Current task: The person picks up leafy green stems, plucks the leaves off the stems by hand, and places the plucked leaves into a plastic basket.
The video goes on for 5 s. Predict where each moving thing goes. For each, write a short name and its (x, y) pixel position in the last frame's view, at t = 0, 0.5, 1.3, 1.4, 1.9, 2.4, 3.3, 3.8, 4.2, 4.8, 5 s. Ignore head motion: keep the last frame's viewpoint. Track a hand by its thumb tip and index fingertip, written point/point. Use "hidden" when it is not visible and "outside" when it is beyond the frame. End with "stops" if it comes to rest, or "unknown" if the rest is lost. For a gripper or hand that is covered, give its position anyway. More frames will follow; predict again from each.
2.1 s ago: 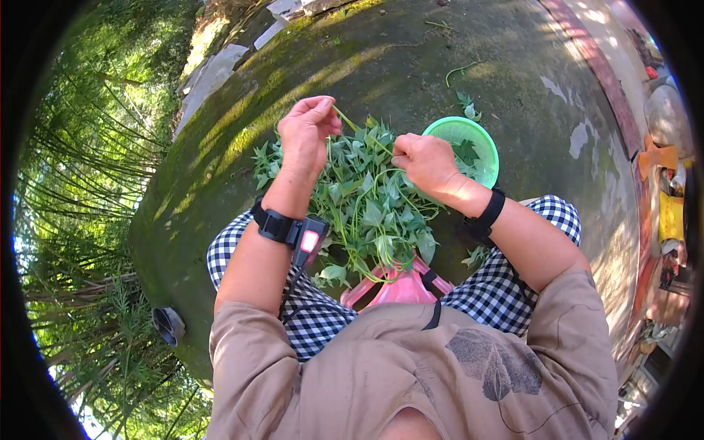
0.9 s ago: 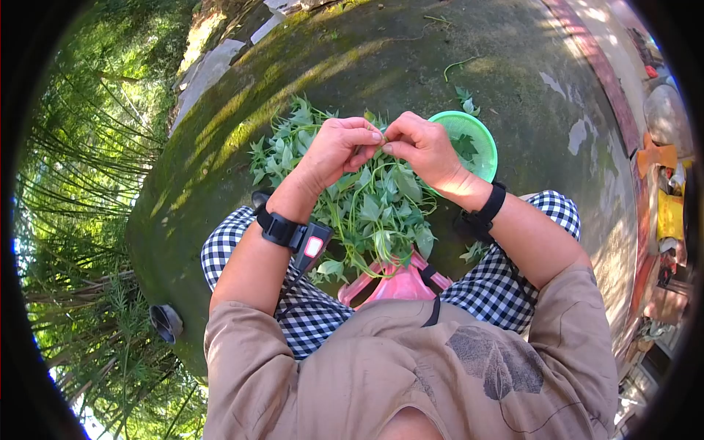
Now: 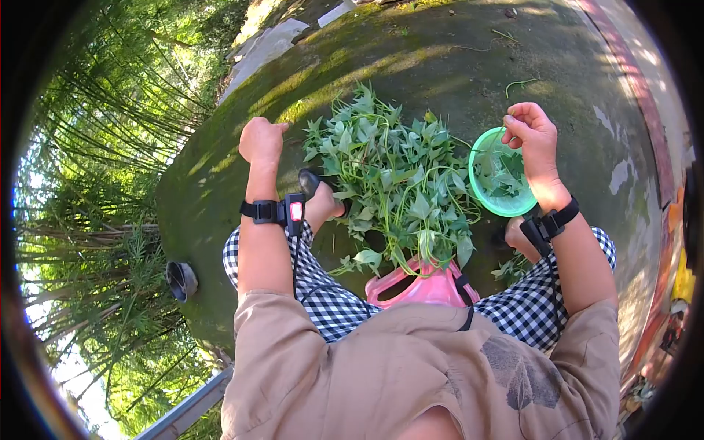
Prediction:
thin green leaf stem: (491, 143) (480, 143) (454, 150) (456, 150) (434, 168) (462, 151) (456, 145) (467, 153) (422, 149) (430, 147) (431, 154)
left hand: (285, 134)/(265, 121) (314, 109)/(309, 106) (456, 155)/(445, 153) (455, 153)/(446, 150) (441, 148)/(437, 148) (463, 146)/(460, 144) (449, 139)/(454, 116) (458, 155)/(457, 160) (422, 130)/(428, 136) (430, 123)/(441, 126) (436, 131)/(448, 135)
right hand: (507, 117)/(508, 114) (495, 118)/(495, 120) (468, 153)/(468, 150) (466, 150)/(466, 147) (515, 112)/(512, 110) (464, 142)/(464, 140) (463, 146)/(462, 148) (480, 135)/(481, 139) (522, 146)/(525, 140) (447, 157)/(448, 159) (435, 165)/(438, 160)

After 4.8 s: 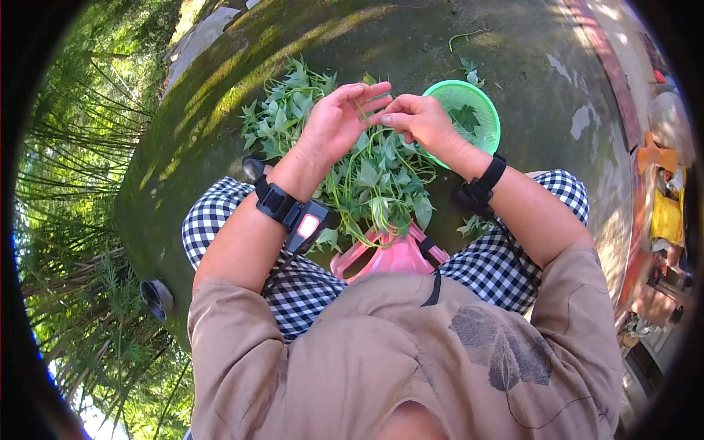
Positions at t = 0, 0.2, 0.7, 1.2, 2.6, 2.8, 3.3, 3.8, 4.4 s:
thin green leaf stem: (363, 112) (365, 119) (428, 147) hidden hidden hidden hidden hidden hidden
branched leafy green sprig: hidden hidden hidden (379, 231) (429, 23) (429, 16) (438, 25) (410, 15) (395, 89)
left hand: (359, 86)/(372, 88) (367, 94)/(381, 96) (281, 90)/(296, 88) (144, 193)/(149, 187) (413, 126)/(402, 122) (405, 115)/(395, 113) (401, 108)/(391, 105) (303, 59)/(307, 60) (370, 93)/(369, 92)
right hand: (384, 120)/(386, 121) (372, 130)/(375, 124) (427, 144)/(430, 140) (398, 234)/(395, 230) (428, 74)/(418, 69) (425, 62)/(410, 60) (430, 64)/(414, 60) (445, 60)/(433, 58) (413, 93)/(417, 92)

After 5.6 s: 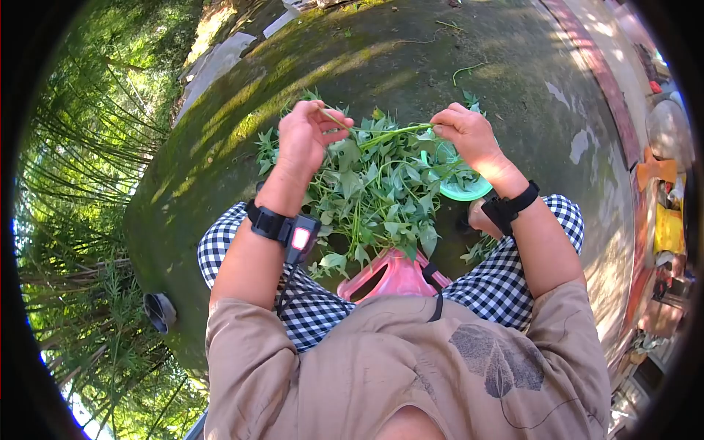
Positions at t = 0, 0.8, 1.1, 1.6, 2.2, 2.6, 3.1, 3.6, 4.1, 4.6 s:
branched leafy green sprig: (396, 132) (395, 181) (391, 190) (397, 177) (393, 163) (368, 158) (319, 107) (389, 124) (403, 140) (345, 119)
left hand: (315, 104)/(326, 104) (394, 167)/(396, 173) (400, 174)/(398, 180) (402, 166)/(398, 177) (382, 157)/(382, 165) (318, 117)/(325, 113) (262, 86)/(273, 81) (357, 97)/(352, 92) (400, 137)/(394, 139) (335, 87)/(340, 83)
right hand: (437, 130)/(436, 124) (424, 161)/(422, 159) (420, 170)/(418, 163) (425, 154)/(425, 150) (410, 162)/(413, 159) (405, 167)/(407, 163) (371, 178)/(369, 165) (405, 137)/(408, 133) (409, 146)/(414, 142) (425, 162)/(428, 157)

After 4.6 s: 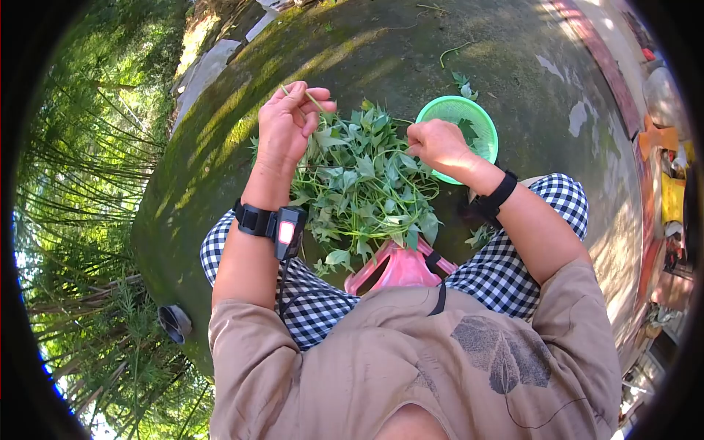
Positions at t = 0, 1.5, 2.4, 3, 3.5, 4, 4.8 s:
branched leafy green sprig: (323, 117) (401, 146) (379, 146) (385, 138) (418, 130) hidden hidden
long curved leafy vine: hidden hidden hidden hidden hidden (392, 224) (366, 176)
left hand: (309, 87)/(314, 81) (401, 156)/(398, 160) (362, 107)/(369, 111) (353, 105)/(361, 107) (314, 97)/(321, 101) (201, 172)/(196, 167) (249, 118)/(257, 116)
right hand: (413, 150)/(416, 145) (413, 142)/(411, 138) (385, 154)/(388, 155) (388, 136)/(387, 127) (421, 119)/(422, 115) (416, 224)/(398, 219) (384, 177)/(384, 168)

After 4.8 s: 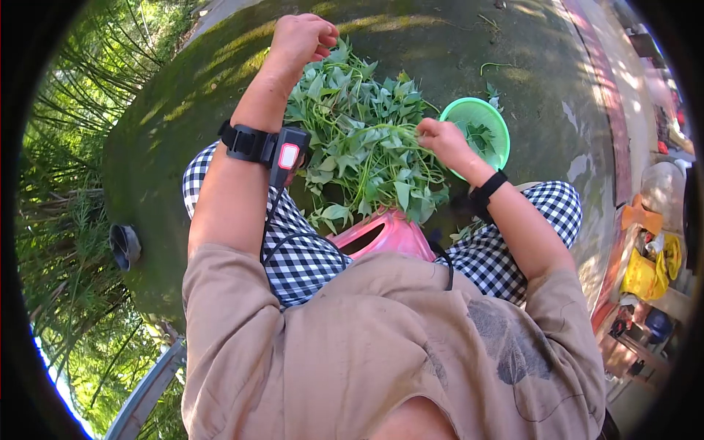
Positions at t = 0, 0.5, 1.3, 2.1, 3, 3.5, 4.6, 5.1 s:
long curved leafy vine: (401, 134) (484, 71) (487, 102) (583, 138) (535, 65) (529, 76) (502, 74) (502, 76)
left hand: (330, 26)/(336, 30) (382, 20)/(387, 19) (413, 73)/(407, 78) (483, 106)/(475, 67) (495, 113)/(539, 78) (483, 105)/(497, 67) (464, 85)/(470, 69) (497, 83)/(494, 81)
right hand: (420, 141)/(421, 133) (508, 97)/(500, 104) (510, 114)/(510, 115) (606, 119)/(597, 124) (543, 46)/(534, 47) (541, 49)/(532, 49) (512, 49)/(499, 47) (509, 47)/(499, 54)

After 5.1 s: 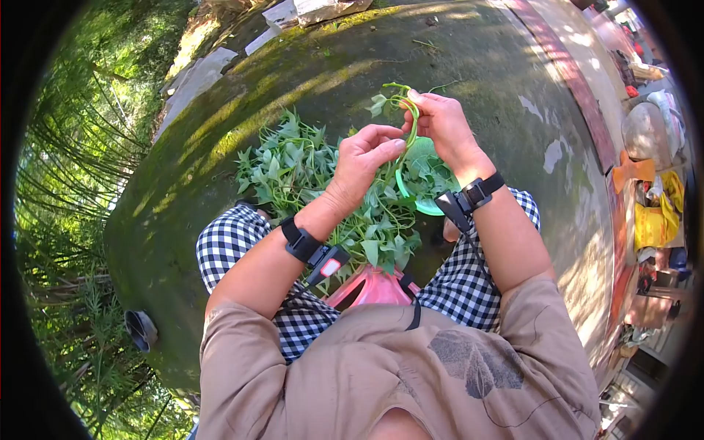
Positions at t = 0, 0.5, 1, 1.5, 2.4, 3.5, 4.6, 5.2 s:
long curved leafy vine: (411, 130) (386, 111) (378, 138) (375, 147) (376, 145) (420, 115) (377, 174) (391, 161)
left hand: (401, 145)/(403, 140) (360, 125)/(365, 125) (368, 145)/(367, 141) (369, 151)/(366, 147) (365, 160)/(366, 154) (338, 162)/(337, 159) (377, 178)/(371, 181) (382, 178)/(380, 182)
right hand: (414, 94)/(407, 105) (403, 109)/(409, 107) (388, 135)/(387, 132) (385, 138)/(385, 138) (381, 146)/(384, 148) (471, 85)/(461, 82) (385, 164)/(383, 160) (400, 133)/(396, 132)

